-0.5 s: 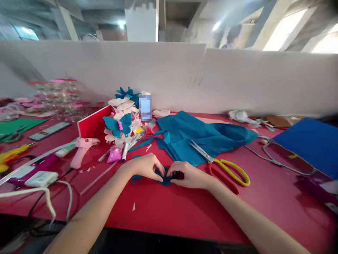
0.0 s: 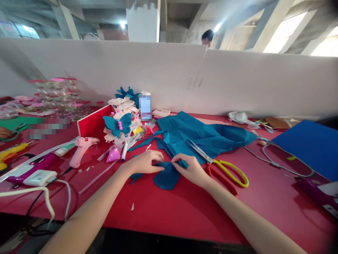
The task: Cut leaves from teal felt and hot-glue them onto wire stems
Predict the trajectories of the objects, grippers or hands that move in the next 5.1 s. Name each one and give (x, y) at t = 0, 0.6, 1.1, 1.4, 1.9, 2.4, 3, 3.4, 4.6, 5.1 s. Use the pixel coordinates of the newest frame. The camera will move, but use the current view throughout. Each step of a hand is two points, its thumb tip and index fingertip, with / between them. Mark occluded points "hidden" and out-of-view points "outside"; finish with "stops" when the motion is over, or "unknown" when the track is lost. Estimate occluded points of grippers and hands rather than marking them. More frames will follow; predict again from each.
scissors with red and yellow handles: (218, 167) (218, 167) (218, 167) (218, 167) (218, 167) (218, 167) (218, 167) (218, 167) (214, 166) (223, 177)
small teal felt leaf cutout: (167, 169) (170, 161) (170, 160) (169, 161) (169, 161) (170, 162) (169, 162) (170, 162) (165, 150) (165, 148)
left hand: (165, 170)/(164, 169) (162, 156)/(168, 156) (170, 161)/(170, 162) (172, 163)/(169, 167) (171, 156)/(168, 164) (173, 164)/(175, 156) (173, 165)/(176, 157) (174, 170)/(177, 155) (169, 163)/(174, 150) (169, 162)/(174, 148)
right hand: (174, 164)/(171, 164) (181, 163)/(180, 165) (174, 164)/(174, 162) (175, 161)/(175, 163) (175, 157)/(177, 161) (178, 154)/(180, 159) (172, 161)/(177, 164) (175, 156)/(176, 162) (223, 178)/(220, 171) (229, 193)/(218, 175)

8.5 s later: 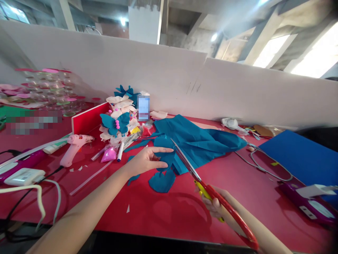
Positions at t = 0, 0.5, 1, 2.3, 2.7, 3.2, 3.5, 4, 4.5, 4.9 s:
scissors with red and yellow handles: (206, 189) (206, 189) (202, 187) (201, 186) (200, 185) (212, 177) (216, 172) (199, 152) (192, 149) (187, 149)
left hand: (168, 166)/(173, 151) (168, 166)/(173, 151) (168, 165)/(172, 151) (167, 165)/(171, 151) (168, 165)/(172, 151) (168, 165)/(172, 150) (167, 166)/(171, 149) (169, 165)/(171, 142) (170, 167)/(173, 146) (170, 168)/(173, 148)
right hand: (205, 193)/(197, 197) (201, 190)/(196, 196) (199, 190)/(197, 194) (197, 192)/(193, 195) (198, 192)/(196, 196) (223, 184)/(204, 185) (221, 175)/(205, 182) (179, 155)/(185, 158) (174, 153)/(180, 153) (172, 155)/(178, 155)

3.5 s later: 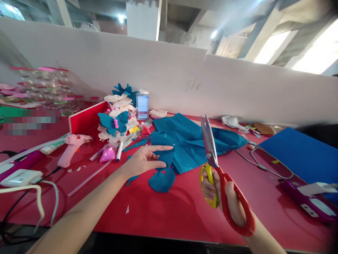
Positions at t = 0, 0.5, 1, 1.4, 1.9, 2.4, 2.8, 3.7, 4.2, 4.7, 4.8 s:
scissors with red and yellow handles: (217, 171) (199, 151) (192, 148) (187, 148) (192, 149) (193, 148) (190, 148) (191, 151) (194, 150) (188, 149) (196, 148)
small teal felt leaf cutout: (163, 147) (163, 147) (164, 152) (165, 153) (166, 155) (167, 156) (165, 155) (167, 160) (168, 154) (167, 158) (167, 155)
left hand: (167, 165)/(171, 148) (169, 165)/(171, 141) (170, 167)/(173, 145) (170, 167)/(173, 147) (170, 168)/(174, 148) (170, 170)/(174, 158) (169, 163)/(172, 153) (159, 162)/(176, 164) (167, 154)/(166, 140) (169, 159)/(172, 150) (167, 157)/(169, 148)
right hand: (223, 175)/(206, 181) (179, 154)/(185, 157) (173, 152)/(180, 152) (172, 155)/(178, 154) (174, 154)/(181, 154) (174, 153)/(183, 154) (173, 154)/(181, 154) (173, 155)/(179, 156) (175, 154)/(181, 155) (172, 155)/(180, 155) (180, 149)/(187, 152)

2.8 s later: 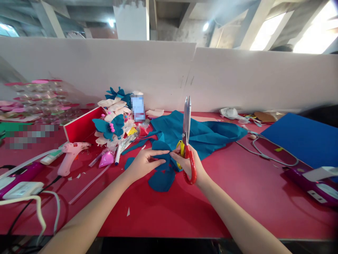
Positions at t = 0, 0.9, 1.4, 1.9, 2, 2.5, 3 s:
left hand: (166, 161)/(169, 152) (156, 161)/(170, 163) (163, 153)/(161, 139) (166, 158)/(168, 148) (164, 155)/(165, 146) (164, 155)/(169, 149) (167, 159)/(169, 153)
right hand: (169, 152)/(178, 152) (169, 153)/(175, 154) (171, 152)/(178, 153) (168, 153)/(177, 152) (176, 147)/(183, 149) (169, 152)/(177, 151) (168, 154)/(174, 152)

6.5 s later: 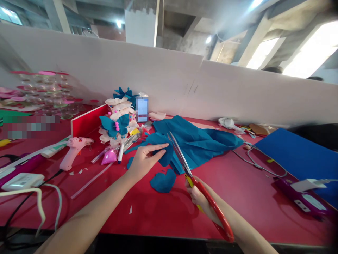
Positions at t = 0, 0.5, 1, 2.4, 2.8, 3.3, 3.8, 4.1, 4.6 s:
scissors with red and yellow handles: (194, 181) (191, 179) (190, 179) (195, 175) (201, 168) (191, 161) (193, 162) (194, 161) (190, 159)
small teal felt leaf cutout: (161, 148) (161, 147) (160, 148) (160, 147) (162, 159) (165, 164) (167, 163) (171, 159) (171, 156)
left hand: (165, 151)/(168, 145) (165, 150)/(167, 143) (164, 149)/(167, 142) (166, 151)/(167, 143) (163, 160)/(174, 156) (161, 165)/(176, 165) (162, 165)/(174, 168) (157, 147)/(169, 147) (173, 162)/(157, 137)
right hand: (190, 187)/(186, 191) (183, 183)/(182, 186) (181, 184)/(186, 189) (191, 171)/(187, 183) (187, 167)/(190, 177) (170, 168)/(179, 170) (172, 170)/(180, 168) (176, 169)/(183, 167) (177, 169)/(183, 166)

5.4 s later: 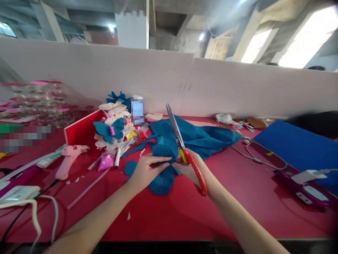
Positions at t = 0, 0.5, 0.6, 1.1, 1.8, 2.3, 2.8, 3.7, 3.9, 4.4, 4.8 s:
scissors with red and yellow handles: (185, 153) (185, 147) (185, 146) (179, 163) (170, 185) (166, 184) (165, 183) (163, 183) (167, 181) (177, 183) (172, 185)
small teal felt leaf cutout: (165, 155) (160, 154) (160, 154) (147, 141) (140, 137) (137, 136) (138, 136) (139, 137) (139, 137) (143, 140) (139, 139)
left hand: (170, 164)/(173, 158) (168, 161)/(168, 151) (168, 161)/(167, 151) (158, 150)/(154, 137) (153, 146)/(146, 131) (150, 144)/(144, 130) (151, 144)/(145, 131) (151, 144)/(145, 132) (151, 144)/(145, 131) (154, 146)/(150, 136) (152, 145)/(147, 135)
right hand: (172, 164)/(179, 161) (170, 157)/(178, 154) (170, 156)/(178, 154) unknown

